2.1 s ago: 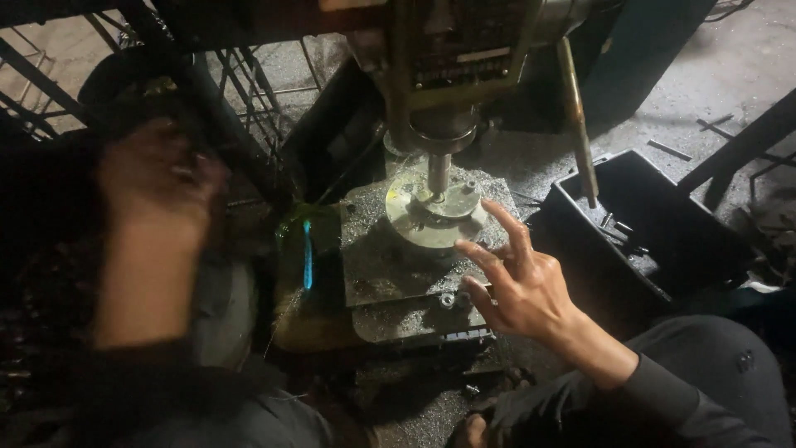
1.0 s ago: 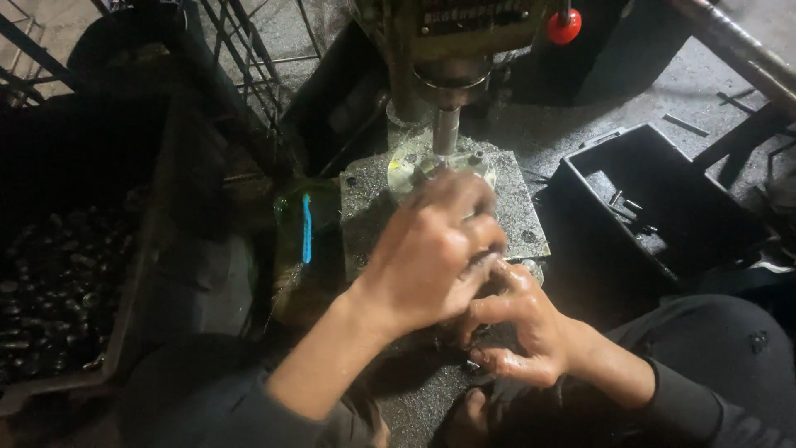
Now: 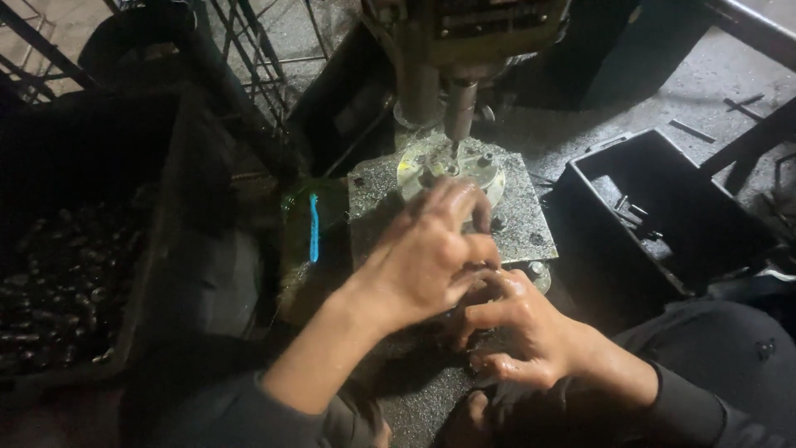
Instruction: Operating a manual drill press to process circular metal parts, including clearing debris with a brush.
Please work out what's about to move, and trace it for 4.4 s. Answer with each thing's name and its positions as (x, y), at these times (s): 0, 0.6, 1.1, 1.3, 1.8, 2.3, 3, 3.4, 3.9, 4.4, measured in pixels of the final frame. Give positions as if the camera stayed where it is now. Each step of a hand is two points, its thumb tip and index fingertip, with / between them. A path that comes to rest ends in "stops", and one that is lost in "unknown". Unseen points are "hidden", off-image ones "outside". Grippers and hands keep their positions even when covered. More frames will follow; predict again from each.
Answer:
slotted metal swivel clamp plate: (470, 167) (470, 167) (470, 167) (470, 167) (470, 167) (461, 173) (481, 187) (481, 187) (481, 187) (464, 176)
small cylindrical metal part: (453, 169) (453, 169) (453, 169) (453, 169) (453, 169) (453, 169) (442, 171) (451, 205) hidden hidden
left hand: (484, 278)/(481, 263) (346, 188)/(351, 208) (391, 239)/(446, 190) (371, 224)/(430, 172) (368, 194)/(391, 159) (398, 175)/(427, 176) (447, 179)/(439, 167) (469, 225)/(458, 205) outside (351, 150)/(372, 125)
right hand: (482, 363)/(462, 352) (475, 295)/(465, 277) (502, 171)/(504, 123) (511, 191)/(487, 157) (514, 163)/(528, 131) (502, 277)/(488, 240) (485, 275)/(505, 233) (515, 278)/(508, 263) (546, 332)/(539, 318) (456, 225)/(441, 166)

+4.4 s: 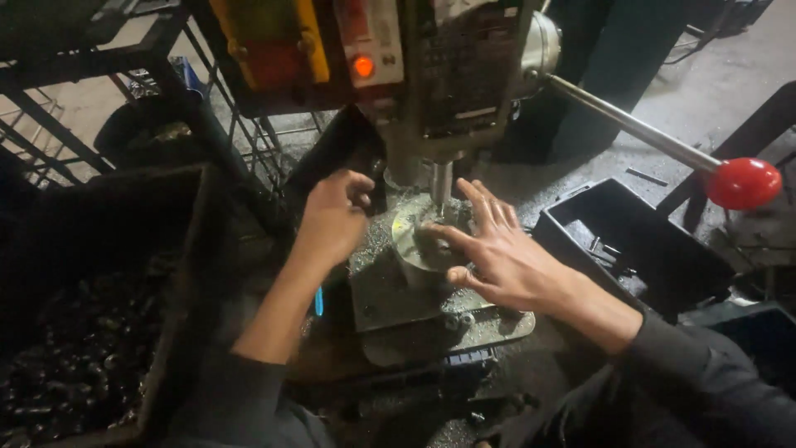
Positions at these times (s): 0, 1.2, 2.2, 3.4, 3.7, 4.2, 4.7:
blue toothbrush: (318, 299) (318, 299) (318, 299) (318, 299) (318, 299) (323, 286) (328, 273)
slotted metal swivel clamp plate: (453, 231) (473, 237) (472, 239) (470, 235) (470, 235) (455, 227) (455, 228)
left hand: (357, 215)/(372, 193) (422, 234)/(432, 196) (443, 237)/(432, 238) (433, 228)/(433, 190) (377, 220)/(394, 178) (354, 218)/(347, 192) (340, 296)/(313, 284)
right hand: (450, 273)/(433, 225) (477, 256)/(467, 237) (487, 252)/(480, 242) (492, 308)/(478, 279) (488, 281)/(503, 262) (460, 243)/(489, 215) (572, 201)/(536, 208)

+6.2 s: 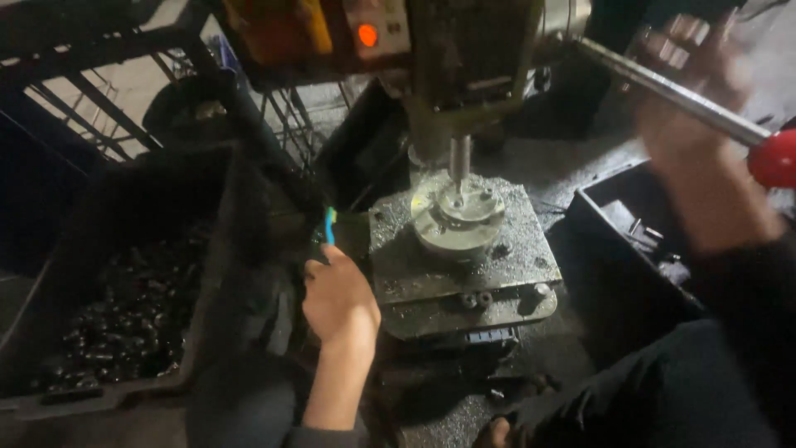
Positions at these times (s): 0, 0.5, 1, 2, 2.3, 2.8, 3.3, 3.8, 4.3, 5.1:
blue toothbrush: (330, 233) (435, 226) (441, 229) (326, 238) (339, 241) (337, 252) (334, 263) (331, 276) stops
drill press feed lever with red knobs: (672, 92) (672, 92) (681, 1) (629, 112) (663, 86) stops
left hand: (356, 304)/(324, 252) (419, 272)/(428, 236) (425, 269)/(437, 228) (317, 281)/(310, 230) (342, 292)/(327, 247) (338, 228)/(321, 212) (357, 181)/(342, 149) (348, 208)/(328, 171) (349, 212)/(328, 177) (338, 222)/(326, 191)

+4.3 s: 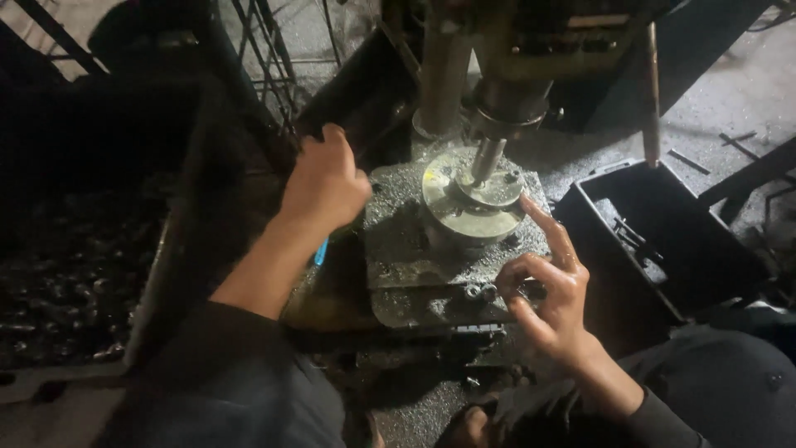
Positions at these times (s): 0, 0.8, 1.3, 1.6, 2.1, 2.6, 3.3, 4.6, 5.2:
left hand: (349, 179)/(326, 135) (336, 190)/(324, 151) (341, 189)/(331, 153) (345, 190)/(341, 153) (380, 190)/(415, 168) (388, 198)/(429, 181) (382, 164)/(373, 147) (362, 179)/(409, 151) (421, 189)/(433, 113)
right hand: (502, 300)/(499, 290) (516, 266)/(539, 220) (495, 247)/(521, 192) (534, 235)/(555, 197) (505, 257)/(502, 202) (543, 201)/(552, 187) (400, 306)/(411, 236) (414, 299)/(402, 261) (487, 286)/(504, 241)

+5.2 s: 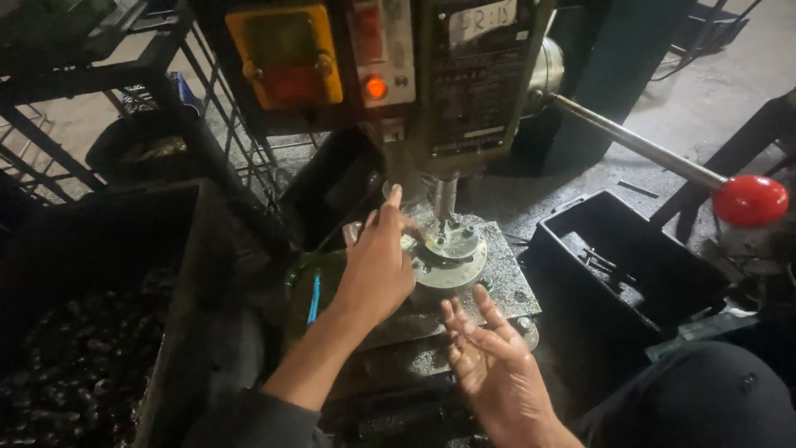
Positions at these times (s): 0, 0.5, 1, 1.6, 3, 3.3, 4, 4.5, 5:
slotted metal swivel clamp plate: (455, 241) (455, 241) (455, 241) (455, 241) (479, 244) (475, 245) (463, 243) (477, 250) (477, 250)
small cylindrical metal part: (440, 240) (440, 240) (440, 239) (485, 289) hidden hidden hidden hidden hidden
small cylindrical metal part: hidden hidden hidden hidden hidden hidden (408, 258) (405, 243) (446, 242)
left hand: (396, 252)/(397, 189) (440, 262)/(432, 223) (453, 248)/(439, 231) (499, 309)/(483, 281) unknown
right hand: (465, 330)/(476, 287) (465, 339)/(496, 296) (474, 337)/(499, 309) (505, 343)/(498, 336) (480, 295)/(451, 245) (474, 291)/(451, 252) (441, 289)/(449, 246) (510, 224)/(530, 219) (517, 266)/(526, 247)

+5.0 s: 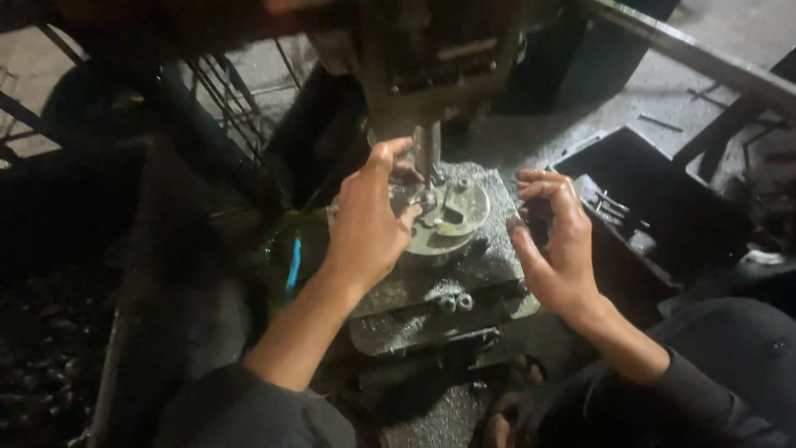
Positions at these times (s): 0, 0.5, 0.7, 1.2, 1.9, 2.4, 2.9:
blue toothbrush: (294, 264) (294, 264) (294, 264) (294, 264) (294, 264) (292, 248) (283, 234)
left hand: (415, 213)/(409, 141) (416, 207)/(412, 160) (412, 205)/(410, 159) (410, 201)/(421, 163) (284, 258)/(266, 246) (292, 304)/(281, 246) (278, 300)/(277, 245)
right hand: (510, 222)/(522, 199) (501, 233)/(505, 219) (495, 235)/(500, 227) (499, 243)/(501, 233) (507, 250)/(504, 236) (504, 258)/(501, 240) (506, 261)/(499, 243)

